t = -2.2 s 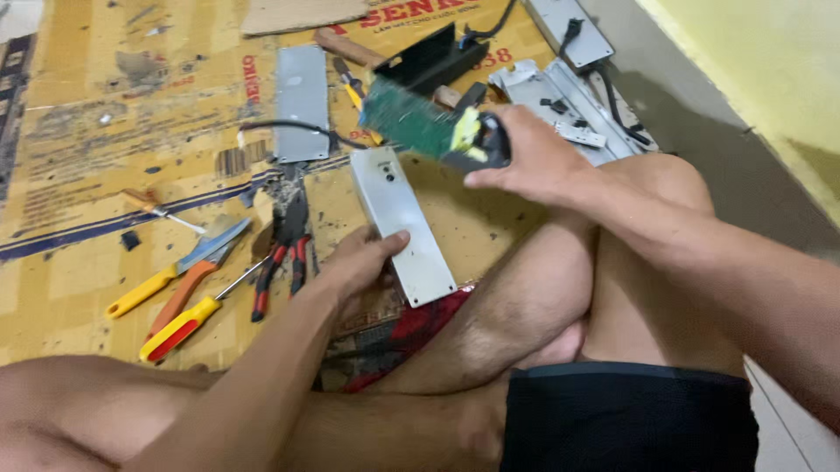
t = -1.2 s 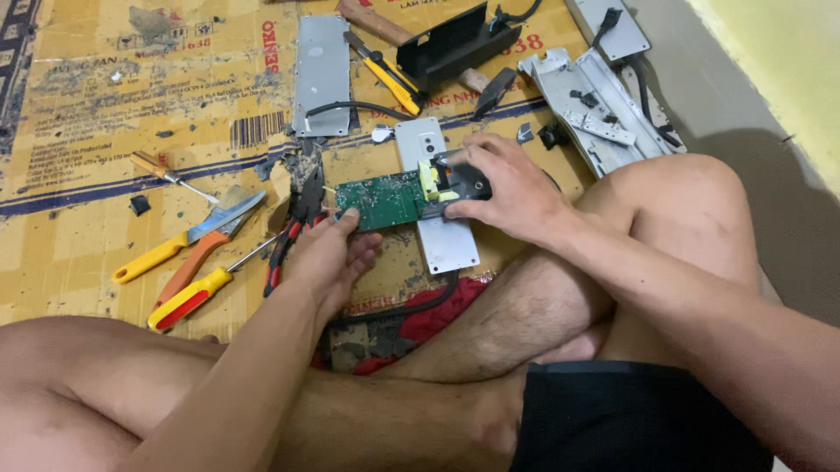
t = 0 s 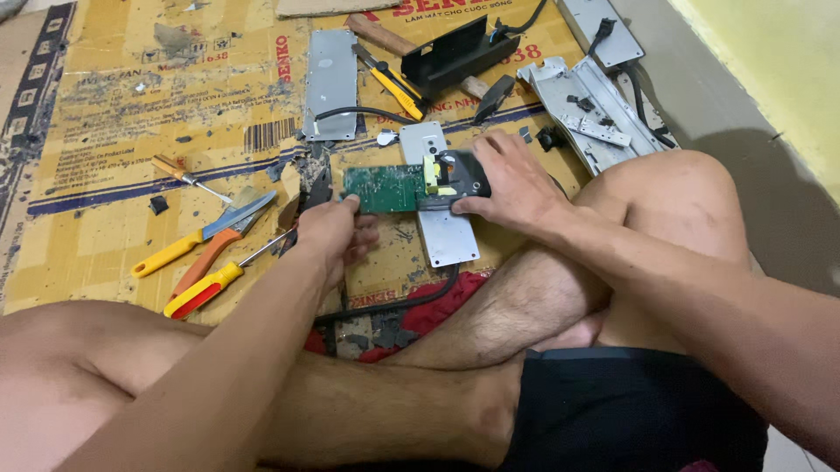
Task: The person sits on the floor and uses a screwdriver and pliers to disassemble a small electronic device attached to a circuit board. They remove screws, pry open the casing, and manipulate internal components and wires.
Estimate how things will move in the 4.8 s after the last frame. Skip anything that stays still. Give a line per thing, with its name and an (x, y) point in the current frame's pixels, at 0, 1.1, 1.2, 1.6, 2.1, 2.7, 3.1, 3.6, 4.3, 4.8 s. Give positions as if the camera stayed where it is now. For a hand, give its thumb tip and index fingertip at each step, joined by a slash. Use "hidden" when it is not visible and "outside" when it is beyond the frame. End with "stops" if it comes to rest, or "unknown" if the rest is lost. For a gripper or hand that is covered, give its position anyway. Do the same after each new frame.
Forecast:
green circuit board with dark potting block: (415, 185) (409, 201) (411, 202) (405, 201) (448, 120) (372, 219) (386, 231) (387, 232) (387, 234) (395, 231)
silver metal box with black cable: (438, 195) (438, 195) (438, 195) (438, 195) (458, 195) (520, 147) stops
small wooden-handled screwdriver: (188, 177) (188, 177) (188, 177) (188, 177) (188, 177) (188, 177) (188, 177) (186, 180) (308, 210) (415, 236)
yellow-handled knife: (202, 236) (202, 236) (202, 236) (202, 236) (202, 236) (202, 236) (231, 219) (253, 241) stops
yellow and red screwdriver: (223, 277) (223, 277) (223, 277) (212, 282) (241, 292) stops
red and black pliers: (316, 197) (324, 212) (324, 213) (312, 214) stops
left hand: (355, 197)/(346, 205) (342, 256)/(323, 256) (333, 241)/(300, 250) (338, 255)/(293, 222) (470, 222)/(448, 207) (329, 251)/(331, 246) (239, 234)/(207, 232) (237, 229)/(232, 208) (329, 196)/(332, 193) (410, 250)/(413, 252)
right hand: (455, 210)/(470, 156) (444, 200)/(459, 162) (434, 218)/(457, 166) (428, 222)/(453, 166) (465, 155)/(512, 119) (399, 251)/(418, 188) (421, 261)/(426, 198) (419, 259)/(428, 198) (405, 257)/(418, 200) (431, 261)/(449, 206)

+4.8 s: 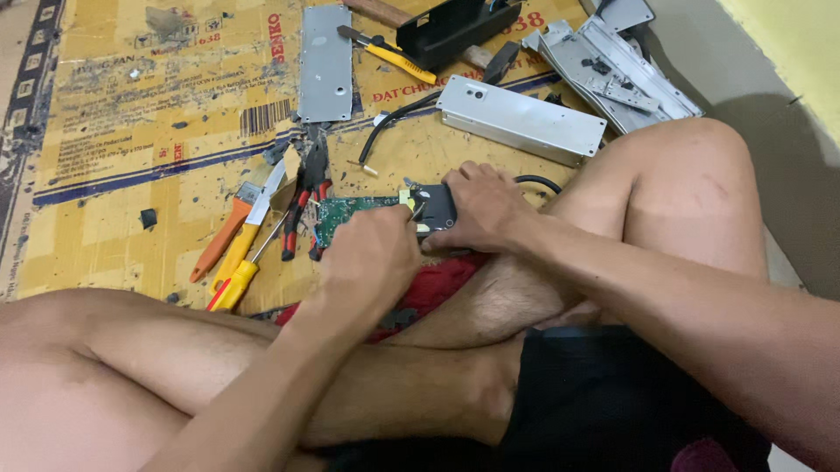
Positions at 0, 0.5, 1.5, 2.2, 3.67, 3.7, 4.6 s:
green circuit board with dark potting block: (391, 212) (412, 208) (390, 220) (385, 213) (387, 213) (387, 213) (389, 205)
left hand: (404, 230)/(408, 232) (405, 226)/(409, 228) (426, 247)/(424, 221) (410, 239)/(414, 226) (401, 245)/(410, 235) (400, 246)/(410, 235) (403, 232)/(403, 230)
right hand: (428, 242)/(445, 185) (437, 248)/(450, 185) (438, 236)/(448, 191) (421, 244)/(438, 187) (419, 193)/(425, 185) (419, 192)/(428, 187) (432, 244)/(453, 184)

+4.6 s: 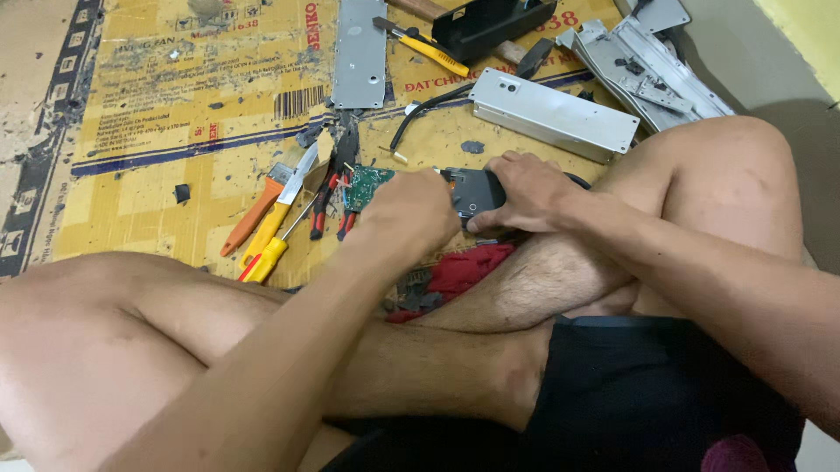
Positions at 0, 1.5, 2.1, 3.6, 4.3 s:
green circuit board with dark potting block: (427, 187) (427, 193) (423, 193) (427, 195) (460, 198)
left hand: (441, 213)/(439, 213) (438, 216)/(450, 215) (442, 230)/(451, 227) (444, 226)/(459, 225) (451, 212)/(444, 204)
right hand: (465, 230)/(486, 172) (460, 177)/(489, 148) (465, 226)/(476, 174) (505, 175)/(516, 161) (481, 210)/(485, 168)

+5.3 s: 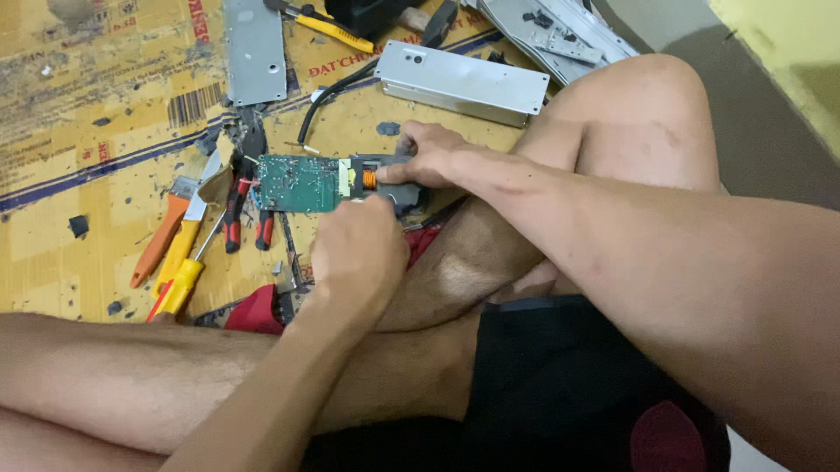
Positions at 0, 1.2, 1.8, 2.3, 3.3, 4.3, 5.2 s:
small wooden-handled screwdriver: hidden (368, 227) (353, 229) (352, 239) (344, 240) (343, 248) (328, 263)
left hand: (383, 228)/(374, 234) (375, 244)/(376, 236) (346, 229)/(356, 220) (345, 217)/(363, 199) (341, 218)/(353, 225) (336, 216)/(363, 221) (315, 252)/(300, 288)
right hand: (378, 178)/(401, 155) (336, 141)/(380, 170) (361, 121)/(390, 136) (359, 181)/(364, 179) (361, 191)/(363, 181) (333, 194)/(342, 200) (361, 254)/(378, 248)

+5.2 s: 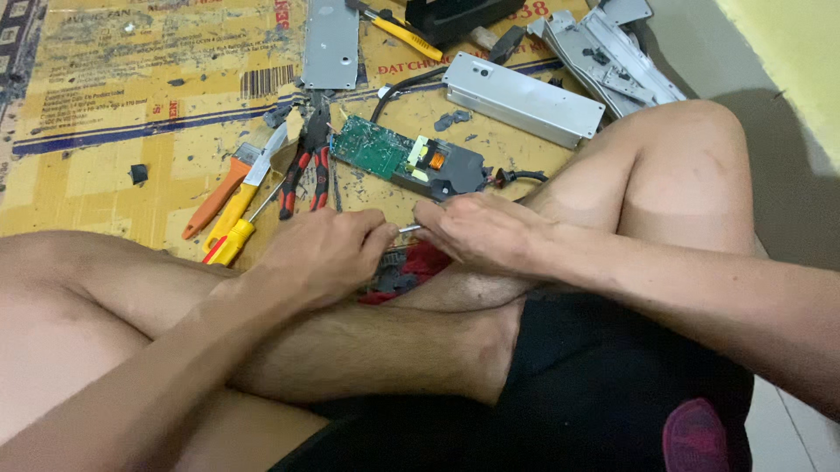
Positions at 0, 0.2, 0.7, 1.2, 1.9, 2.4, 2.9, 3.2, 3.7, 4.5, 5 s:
small wooden-handled screwdriver: (398, 232) (393, 245) (413, 238) (374, 203) (418, 186) (430, 184) (442, 182) (451, 179) (445, 171) hidden hidden
left hand: (390, 219)/(366, 252) (397, 234)/(373, 281) (417, 232)/(384, 275) (379, 226)/(381, 233) (410, 191)/(422, 187) (429, 190)/(423, 191) (444, 215)/(442, 192) (459, 187)/(456, 181) (453, 191)/(451, 193) (445, 184)/(447, 186) (467, 139)/(460, 152)
right hand: (428, 229)/(439, 230) (412, 239)/(434, 234) (434, 241)/(452, 243) (582, 87)/(583, 72) (448, 148)/(472, 116) (456, 205)/(477, 160) (452, 196)/(473, 163) (455, 199)/(476, 162) (452, 202)/(476, 163) (454, 199)/(477, 162) (452, 205)/(478, 173)

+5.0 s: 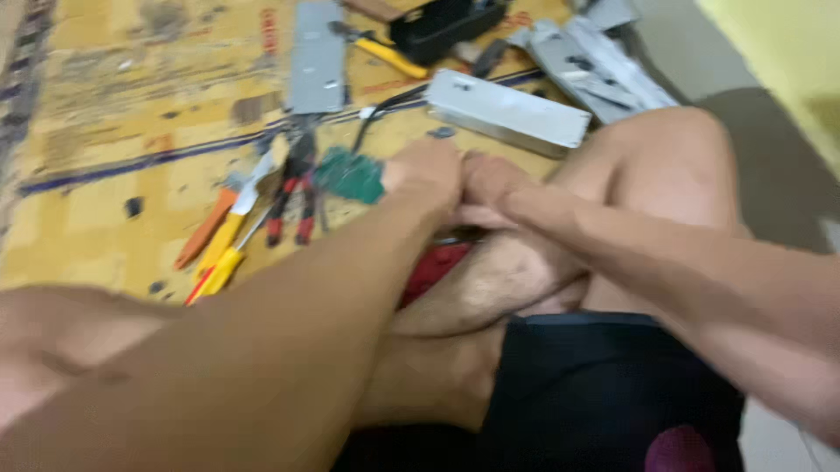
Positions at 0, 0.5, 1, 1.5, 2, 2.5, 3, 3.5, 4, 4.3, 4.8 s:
green circuit board with dark potting block: (374, 180) (383, 188) (382, 183) (385, 182) (377, 180) (382, 180) (386, 168) (383, 171) (388, 173) stops
small wooden-handled screwdriver: hidden (403, 203) (408, 187) (413, 173) (402, 180) (390, 188) (399, 195) hidden hidden hidden (421, 209)
left hand: (447, 161)/(442, 173) (400, 218)/(416, 212) (421, 205)/(409, 202) (409, 201)/(406, 198) (423, 189)/(407, 189) (397, 192)/(407, 190) (395, 205)/(405, 195) (384, 205)/(385, 203) (396, 202)/(406, 208) (401, 222)/(411, 225) (417, 240)/(424, 228)
right hand: (436, 227)/(463, 192) (437, 162)/(442, 179) (432, 218)/(443, 180) (427, 216)/(445, 175) (424, 213)/(443, 182) (426, 226)/(445, 178) (421, 227)/(443, 176) (416, 226)/(445, 201) (438, 218)/(465, 203) stops

